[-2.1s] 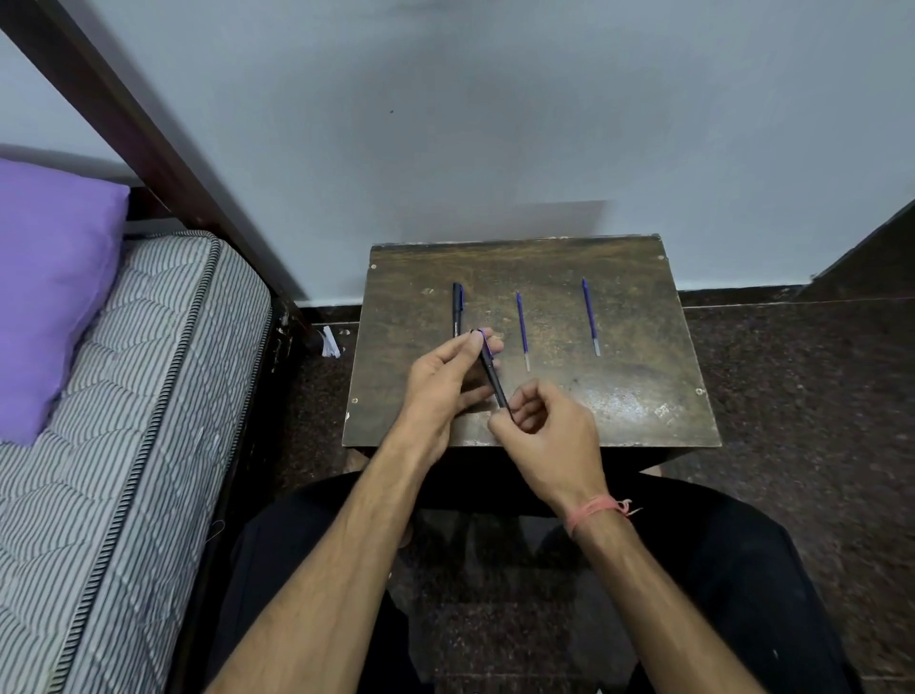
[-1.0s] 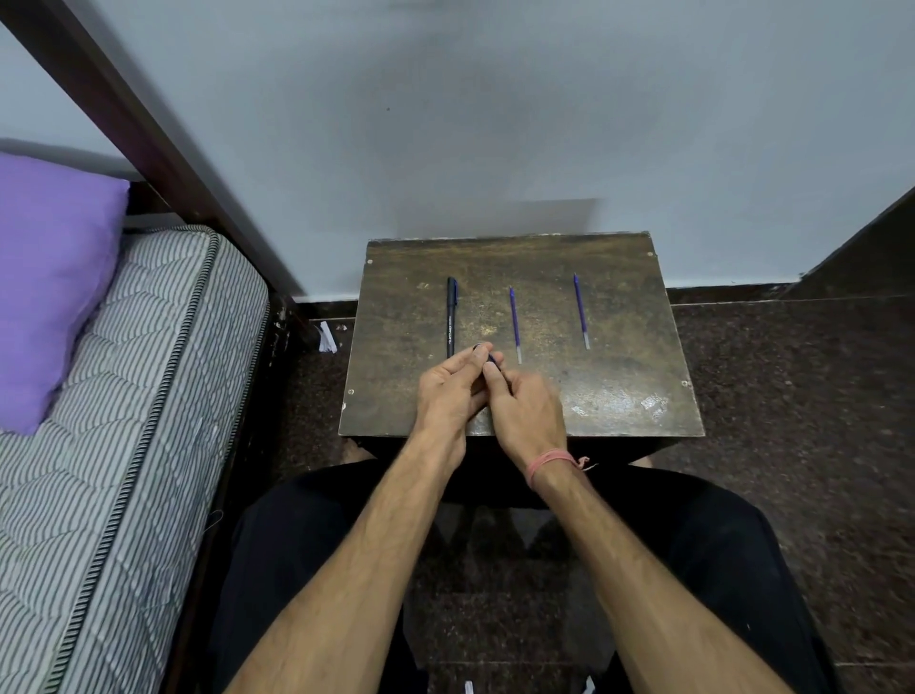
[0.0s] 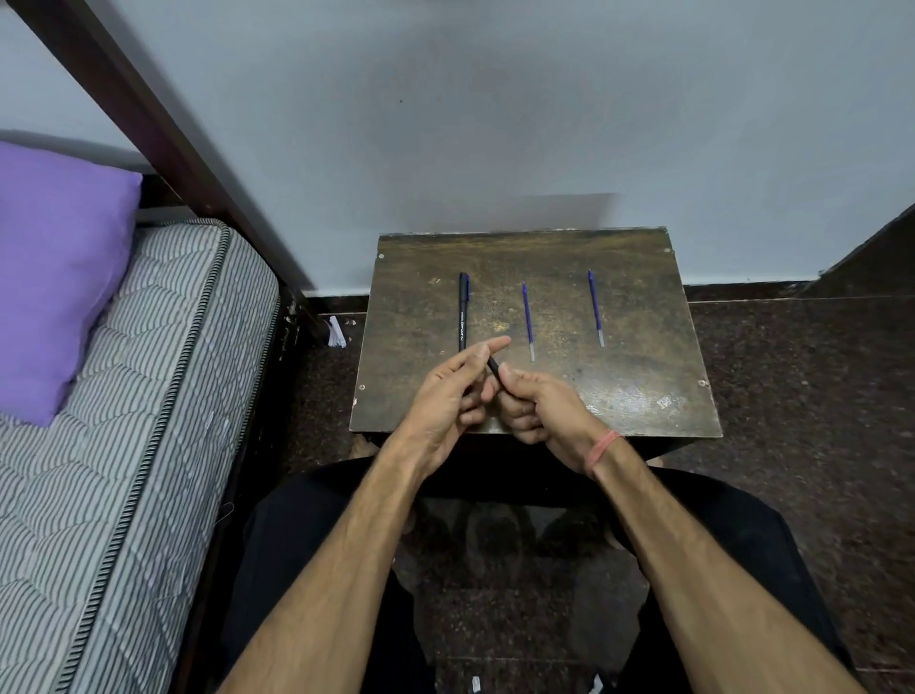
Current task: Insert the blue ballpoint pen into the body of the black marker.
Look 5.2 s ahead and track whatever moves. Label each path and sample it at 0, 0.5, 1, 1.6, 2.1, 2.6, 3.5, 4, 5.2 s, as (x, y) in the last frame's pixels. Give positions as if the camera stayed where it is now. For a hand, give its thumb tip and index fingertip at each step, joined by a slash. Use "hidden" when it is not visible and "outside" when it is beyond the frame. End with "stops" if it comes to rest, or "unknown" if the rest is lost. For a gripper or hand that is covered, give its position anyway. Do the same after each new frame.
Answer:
black pen barrel: hidden hidden hidden hidden hidden (503, 385) (527, 396) (518, 398) (516, 397)
dark blue pen cap: (448, 358) (455, 377) (451, 379) (441, 398) (445, 378) (445, 378) (480, 382) (482, 383) (483, 389)
black pen grip with blue tip: (492, 363) (489, 365) (486, 367) (474, 376) (478, 356) (480, 358) (506, 342) (494, 354) (489, 352)
left hand: (484, 351)/(509, 342) (484, 356)/(495, 351) (477, 360)/(493, 356) (471, 371)/(481, 374) (477, 361)/(483, 347) (486, 361)/(481, 356) (496, 386)/(479, 353) (495, 386)/(483, 367) (486, 352)/(490, 350)
right hand: (501, 364)/(492, 394) (492, 365)/(492, 396) (493, 369)/(482, 402) (485, 392)/(476, 385) (490, 373)/(489, 404) (499, 375)/(477, 382) (514, 373)/(499, 361) (501, 386)/(498, 370) (502, 381)/(495, 373)

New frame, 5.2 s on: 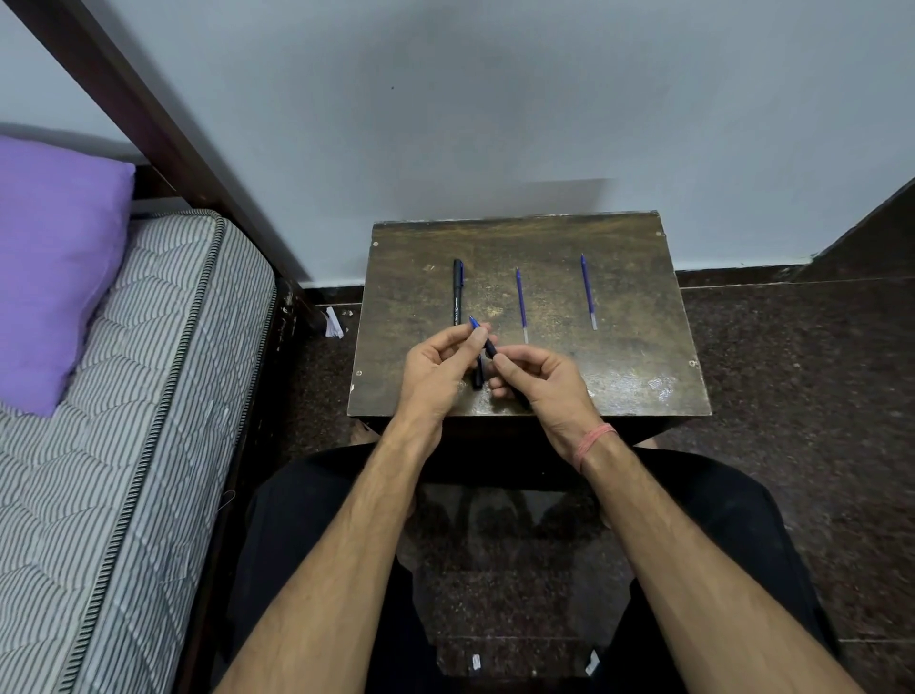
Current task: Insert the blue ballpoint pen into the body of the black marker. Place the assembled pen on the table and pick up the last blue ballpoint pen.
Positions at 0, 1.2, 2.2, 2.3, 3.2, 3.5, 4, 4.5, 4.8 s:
black pen grip with blue tip: (483, 336) (484, 335) (426, 347) (428, 347) (451, 354) stops
blue ballpoint refill: hidden hidden (494, 339) (499, 335) (499, 322) (514, 310) (606, 286) (604, 295) (603, 296)
left hand: (480, 336)/(484, 334) (482, 332)/(486, 319) (417, 336)/(427, 335) (448, 341)/(461, 353) (511, 370)/(458, 368) stops
right hand: (496, 364)/(489, 357) (500, 362)/(492, 359) (504, 362)/(495, 353) (505, 358)/(499, 349) (500, 328)/(497, 327) (515, 302)/(511, 304) (602, 271)/(600, 268) (593, 277)/(600, 277) (591, 276)/(597, 276)

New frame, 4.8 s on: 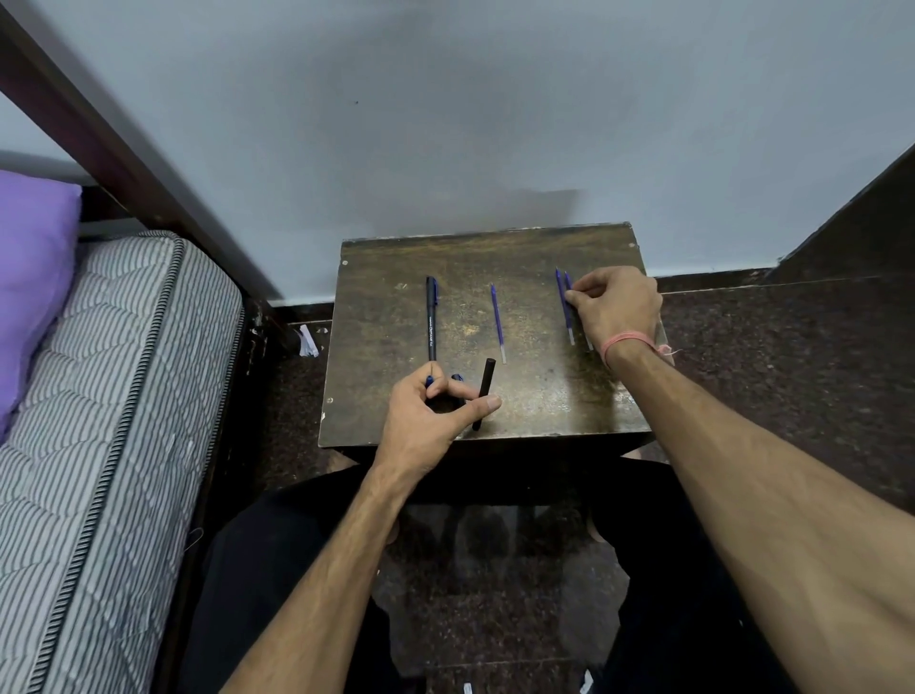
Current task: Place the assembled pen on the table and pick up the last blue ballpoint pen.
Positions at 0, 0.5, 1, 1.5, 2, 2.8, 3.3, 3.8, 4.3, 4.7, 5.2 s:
black pen barrel: (483, 392) (484, 390) (491, 386) (490, 388) (489, 393) (486, 396) (485, 386) (477, 369) (480, 379) (486, 384) (488, 390)
black pen grip with blue tip: (429, 381) (429, 380) (429, 382) (439, 378) (442, 360) (432, 395) stops
blue ballpoint refill: (499, 322) (499, 322) (499, 322) (499, 322) (499, 322) (499, 322) (499, 322) (499, 322) (498, 320) (507, 346) (514, 309)
left hand: (493, 397)/(436, 395) (494, 394)/(434, 393) (494, 406)/(432, 395) (436, 376)/(445, 397) (448, 359)/(446, 353) (453, 395)/(435, 392) (468, 404)/(460, 389) (488, 395)/(470, 369) (493, 393)/(472, 380) (498, 401)/(480, 388) (498, 404)/(481, 393)
right hand: (566, 290)/(573, 290) (519, 326)/(518, 331) (481, 375)/(478, 388) (472, 374)/(495, 374) (473, 379)/(496, 380) (470, 384)/(492, 388) (471, 377)/(492, 382) (471, 369)/(482, 362) (499, 360)/(498, 345) (535, 358)/(531, 359) (503, 341)/(502, 335)

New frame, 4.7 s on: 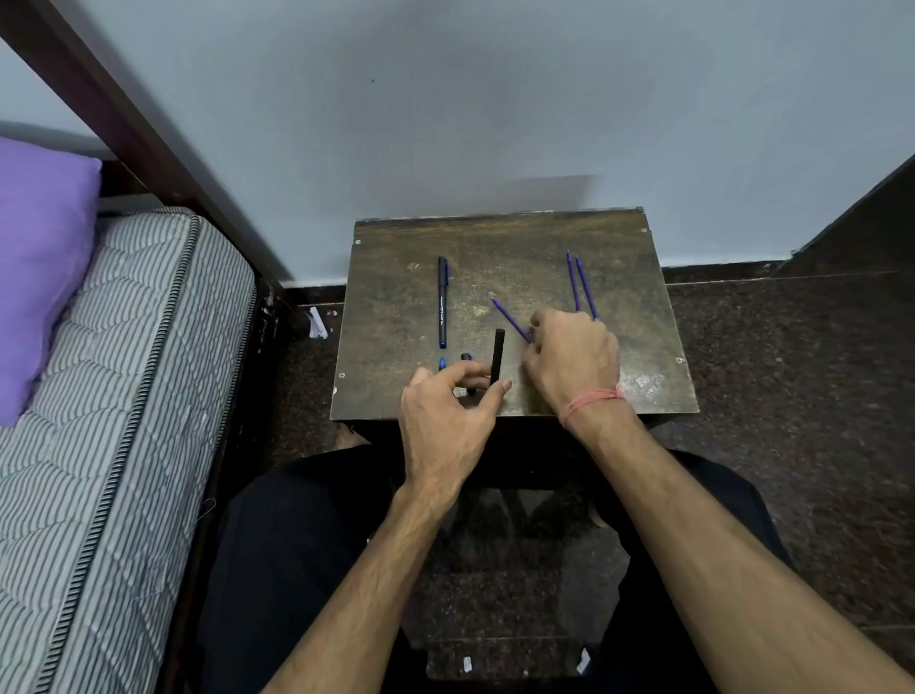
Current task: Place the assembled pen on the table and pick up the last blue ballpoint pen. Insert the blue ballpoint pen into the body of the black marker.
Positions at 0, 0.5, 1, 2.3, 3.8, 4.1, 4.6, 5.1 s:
black pen barrel: (496, 362) (498, 368) (495, 367) (496, 368) (504, 387) stops
black pen grip with blue tip: (442, 365) (442, 365) (442, 365) (442, 365) (441, 326) (454, 317) (465, 327) (460, 319)
blue ballpoint refill: (518, 326) (526, 288) (513, 274) (503, 328) (488, 350) stops
left hand: (507, 379)/(490, 366) (507, 382)/(491, 372) (507, 380)/(492, 370) (502, 380)/(491, 371) (430, 321)/(430, 328) (443, 315)/(441, 319) (454, 320)/(452, 323) (447, 314)/(445, 317)
right hand: (545, 339)/(541, 340) (514, 320)/(514, 314) (504, 312)/(501, 303) (502, 303)/(493, 311) (486, 379)/(493, 368) stops

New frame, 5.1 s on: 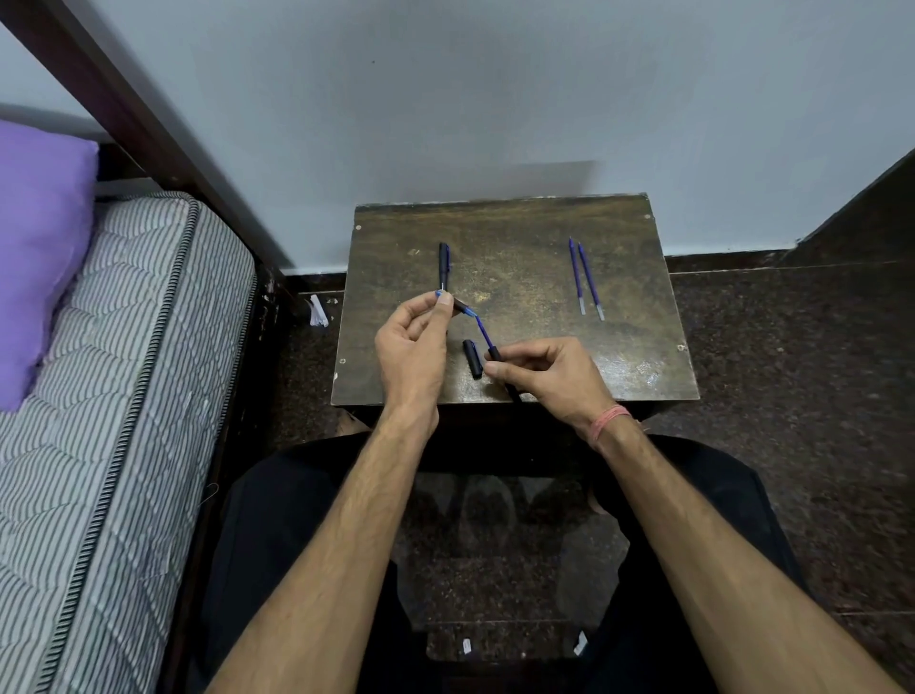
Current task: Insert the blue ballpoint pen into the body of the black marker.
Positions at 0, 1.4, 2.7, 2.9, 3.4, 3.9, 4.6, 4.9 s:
black pen grip with blue tip: (460, 305) (486, 329) (473, 340) stops
left hand: (448, 299)/(445, 303) (475, 323)/(481, 324) (477, 327)/(478, 330) (461, 338)/(463, 325) (459, 341)/(458, 325) (462, 340)/(456, 318) (465, 338)/(465, 327) (469, 330)/(467, 330)

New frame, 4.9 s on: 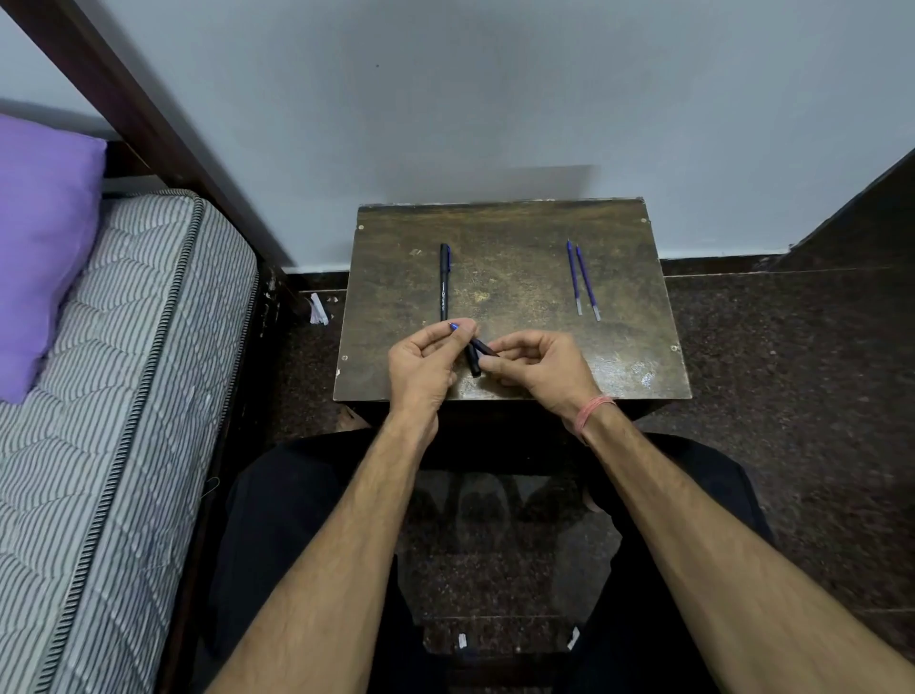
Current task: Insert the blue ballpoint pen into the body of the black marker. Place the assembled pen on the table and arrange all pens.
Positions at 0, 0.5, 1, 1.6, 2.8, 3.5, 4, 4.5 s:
black pen barrel: (502, 365) (507, 365) (521, 361) (526, 375) (522, 366) (500, 333) (486, 298) (479, 316)
dark blue pen cap: (472, 361) (472, 361) (472, 354) (445, 297) (489, 327) (478, 279) (475, 262) (474, 263)
black pen grip with blue tip: (466, 336) (473, 336) (493, 327) (491, 342) hidden hidden hidden hidden
black pen with blue cap: (445, 286) (445, 286) (445, 286) (445, 286) (445, 286) (446, 282) (464, 292) (469, 296)
left hand: (469, 329)/(467, 329) (470, 328)/(442, 305) (489, 344)/(456, 356) (451, 306)/(451, 298) (495, 320)/(499, 337) (462, 266)/(457, 276) (473, 285)/(459, 283) (476, 293)/(470, 284)
right hand: (483, 365)/(487, 357) (496, 350)/(484, 367) (509, 350)/(497, 361) (504, 367)/(499, 358) (511, 356)/(500, 360) (485, 301)/(484, 312) (480, 272)/(486, 278) (480, 279)/(482, 282)

